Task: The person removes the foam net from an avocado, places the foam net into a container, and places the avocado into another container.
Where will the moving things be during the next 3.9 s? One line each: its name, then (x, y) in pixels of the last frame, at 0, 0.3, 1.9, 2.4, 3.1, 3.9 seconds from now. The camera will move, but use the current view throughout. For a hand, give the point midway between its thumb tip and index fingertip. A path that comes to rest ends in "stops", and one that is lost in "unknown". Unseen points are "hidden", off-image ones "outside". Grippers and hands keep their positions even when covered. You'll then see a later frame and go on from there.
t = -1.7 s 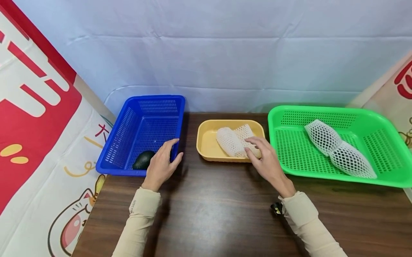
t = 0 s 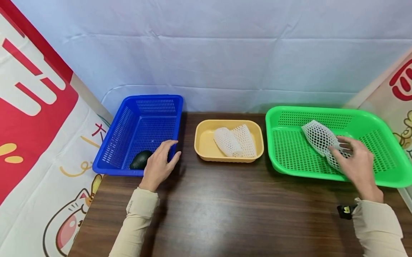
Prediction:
dark green avocado: (337, 159) (337, 159) (346, 154) (347, 149) (328, 146) (298, 151)
white foam net: (337, 159) (337, 159) (344, 153) (345, 149) (326, 144) (297, 150)
right hand: (338, 143) (345, 143) (352, 155) (354, 150) (328, 145) (299, 150)

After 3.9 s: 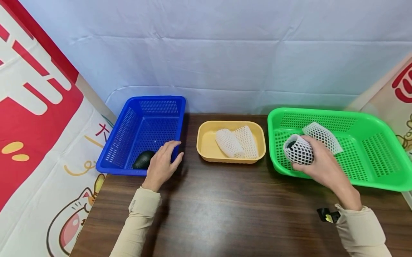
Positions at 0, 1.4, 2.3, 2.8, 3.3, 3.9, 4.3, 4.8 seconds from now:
dark green avocado: (300, 151) (244, 185) (238, 190) (236, 190) (232, 189) (227, 189) (224, 189) (212, 175)
white foam net: (299, 150) (242, 183) (237, 189) (238, 189) (236, 188) (235, 188) (236, 190) (241, 180)
left hand: (186, 148) (206, 161) (226, 181) (230, 185) (231, 186) (231, 188) (231, 191) (220, 176)
right hand: (300, 152) (245, 182) (242, 189) (243, 189) (241, 188) (240, 189) (240, 190) (244, 177)

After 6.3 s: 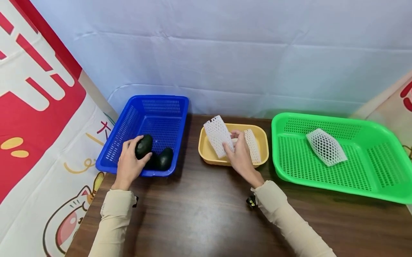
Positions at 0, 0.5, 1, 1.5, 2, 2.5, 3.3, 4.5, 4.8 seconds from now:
dark green avocado: (144, 146) (133, 146) (131, 148) (132, 149) (134, 151) (132, 153) (128, 157) stops
white foam net: (219, 136) (215, 140) (213, 143) stops
white foam net: (326, 147) (326, 147) (326, 147) (326, 147) (326, 147) (326, 147) (326, 147) (319, 140) (322, 143)
left hand: (152, 145) (139, 143) (138, 147) (139, 148) (140, 147) (152, 142) (190, 148) stops
right hand: (231, 138) (223, 144) (219, 150) (225, 145) (231, 147) (234, 148) (243, 148) (320, 138) (329, 140)

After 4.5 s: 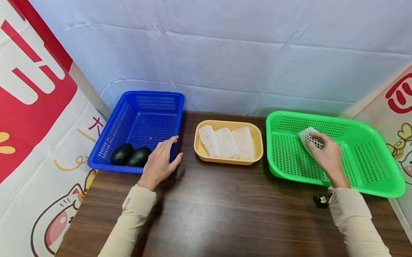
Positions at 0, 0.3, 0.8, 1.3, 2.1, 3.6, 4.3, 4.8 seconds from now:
dark green avocado: (315, 142) (316, 142) (316, 143) (312, 145) (309, 146) (263, 160) (232, 182) (231, 186)
white foam net: (312, 138) (313, 141) (314, 143) (309, 145) (307, 145) (260, 158) (230, 181) (231, 186)
left hand: (185, 145) (185, 145) (185, 145) (185, 145) (185, 145) (196, 151) (216, 173) (223, 182)
right hand: (313, 136) (320, 138) (322, 142) (316, 142) (315, 146) (263, 159) (235, 183) (235, 187)

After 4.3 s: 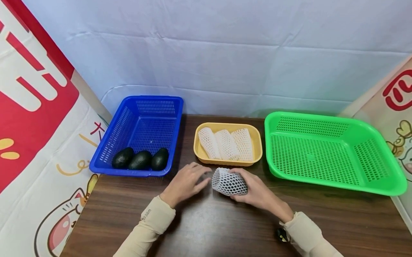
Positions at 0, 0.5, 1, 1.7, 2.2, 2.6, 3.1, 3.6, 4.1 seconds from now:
dark green avocado: (231, 183) (231, 187) (229, 187) (224, 191) (218, 187) (208, 170) (180, 150) (162, 140) hidden
white foam net: (229, 182) (230, 186) (233, 187) (231, 191) (236, 186) (243, 170) (249, 140) (244, 139) hidden
left hand: (215, 174) (223, 183) (227, 185) (228, 190) (224, 187) (216, 173) (186, 149) (166, 142) unknown
right hand: (235, 184) (235, 188) (239, 186) (236, 188) (241, 184) (249, 165) (258, 141) (254, 137) unknown

